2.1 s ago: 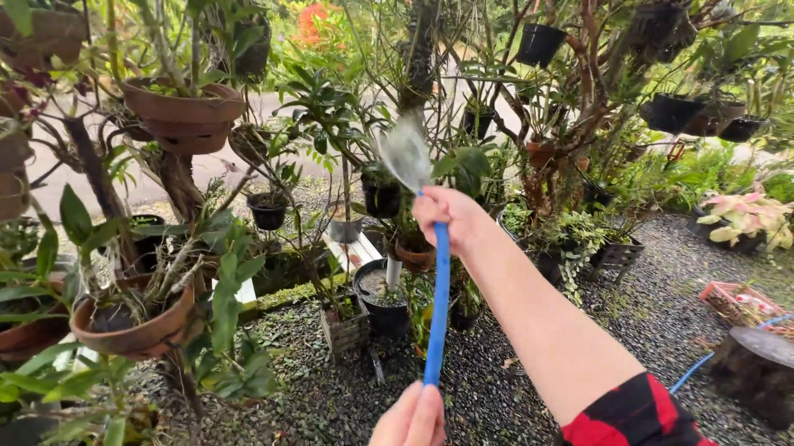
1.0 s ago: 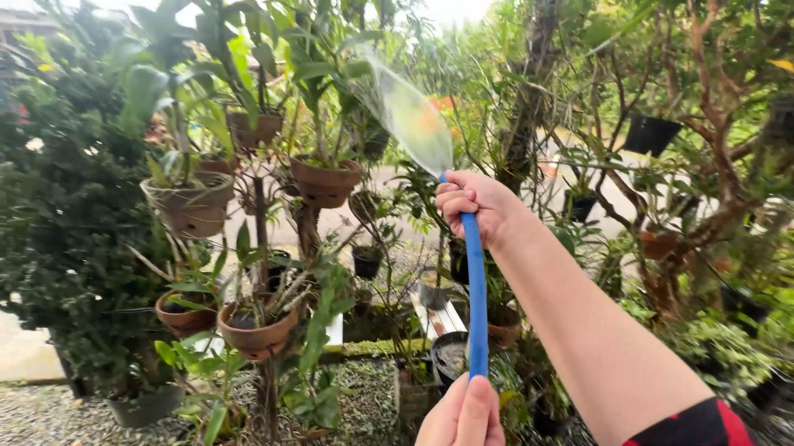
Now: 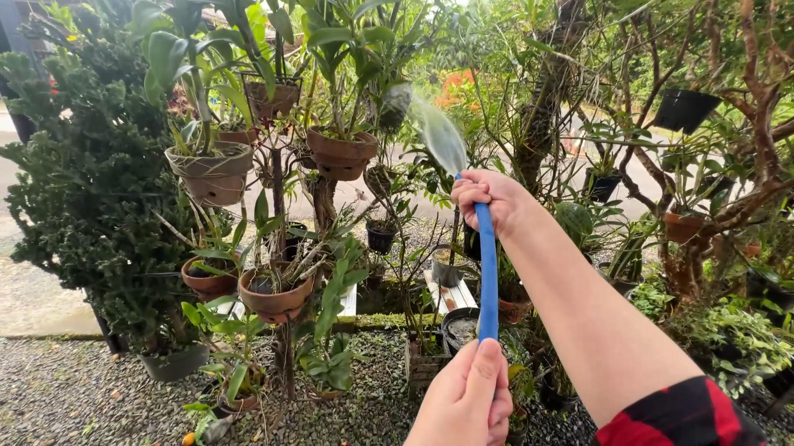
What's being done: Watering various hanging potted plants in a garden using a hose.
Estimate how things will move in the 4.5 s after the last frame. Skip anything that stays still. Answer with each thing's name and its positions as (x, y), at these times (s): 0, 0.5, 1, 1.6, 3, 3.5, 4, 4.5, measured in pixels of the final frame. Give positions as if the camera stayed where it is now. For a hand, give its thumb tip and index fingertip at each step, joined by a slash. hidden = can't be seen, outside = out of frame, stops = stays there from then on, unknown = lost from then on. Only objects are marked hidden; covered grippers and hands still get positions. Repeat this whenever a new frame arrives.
blue garden hose: (489, 270) (493, 270) (474, 290) (474, 292) (332, 252) (307, 269) (283, 272) (283, 285)
left hand: (495, 332)/(502, 384) (500, 334)/(506, 384) (496, 352)/(510, 398) (504, 358)/(521, 407) (328, 311)/(337, 354) (303, 327)/(311, 369) (277, 329)/(287, 370) (283, 344)/(295, 384)
right hand: (463, 173)/(468, 181) (467, 171)/(472, 179) (428, 195)/(434, 204) (426, 197)/(431, 204) (312, 147)/(308, 154) (284, 174)/(282, 181) (260, 180)/(258, 187) (257, 196)/(252, 202)

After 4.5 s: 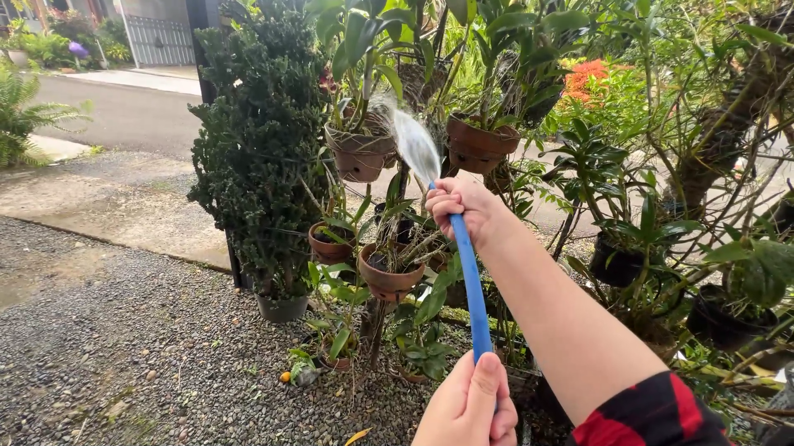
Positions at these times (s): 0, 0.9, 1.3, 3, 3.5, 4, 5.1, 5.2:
blue garden hose: (473, 282) (479, 297) (472, 288) (413, 231) (438, 237) (558, 242) (792, 357) outside
left hand: (491, 350)/(502, 395) (494, 359)/(507, 410) (470, 341)/(478, 387) (394, 283)/(390, 320) unknown
right hand: (437, 183)/(438, 190) (455, 200)/(461, 209) (469, 197)/(469, 204) (426, 127)/(423, 139) (390, 99)/(389, 113) (513, 64)/(508, 79) (687, 190)/(694, 198) (688, 173)/(691, 180)

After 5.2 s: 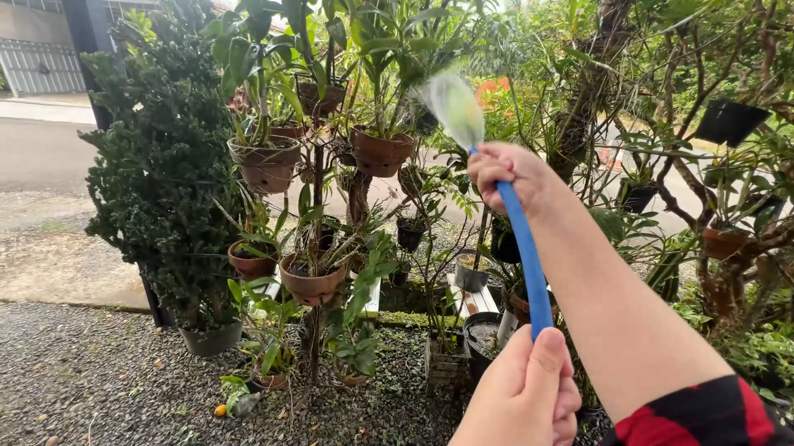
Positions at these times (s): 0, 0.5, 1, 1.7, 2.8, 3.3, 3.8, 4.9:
blue garden hose: (530, 256) (521, 260) (498, 282) (427, 280) (265, 288) (208, 278) (155, 284) (162, 367)
left hand: (552, 321)/(562, 373) (548, 326)/(561, 377) (519, 332)/(532, 379) (452, 331)/(461, 374) (227, 188)/(245, 208) (160, 174)/(168, 192) (98, 193)/(105, 208) (149, 312)/(149, 322)
right hand: (478, 150)/(476, 154) (467, 150)/(472, 157) (456, 195)/(457, 203) (370, 195)/(373, 202) (250, 159)/(246, 166) (221, 157)/(207, 159) (174, 178)/(158, 179) (185, 285)/(177, 289)

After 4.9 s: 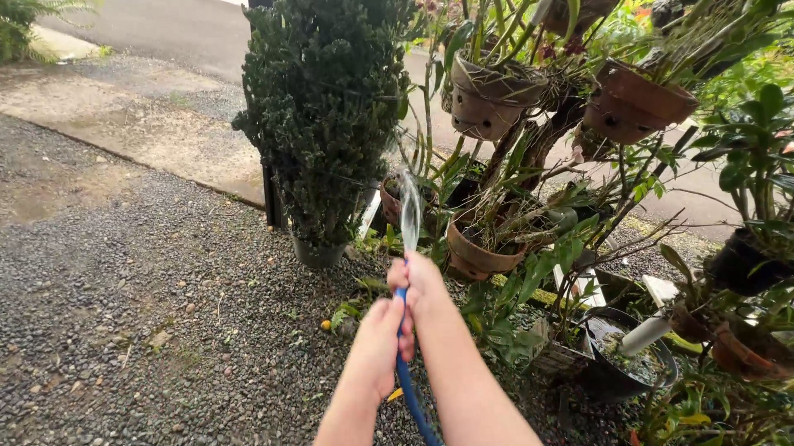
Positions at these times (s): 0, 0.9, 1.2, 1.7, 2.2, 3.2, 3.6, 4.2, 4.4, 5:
blue garden hose: (402, 367) (421, 411) (440, 425) (445, 435) (439, 435) outside outside outside outside outside
left hand: (402, 301)/(406, 316) (424, 328)/(429, 346) (445, 323)/(452, 340) (452, 327)/(462, 345) (438, 332)/(448, 350) (531, 373)/(538, 391) (588, 397)/(596, 413) (742, 445)/outside outside outside
right hand: (405, 251)/(398, 255) (433, 277)/(433, 286) (460, 268)/(455, 280) (470, 266)/(473, 276) (438, 269)/(438, 284) (512, 307)/(515, 322) (533, 318)/(539, 335) (631, 332)/(642, 351) (660, 348)/(672, 365) (735, 366)/(752, 389)

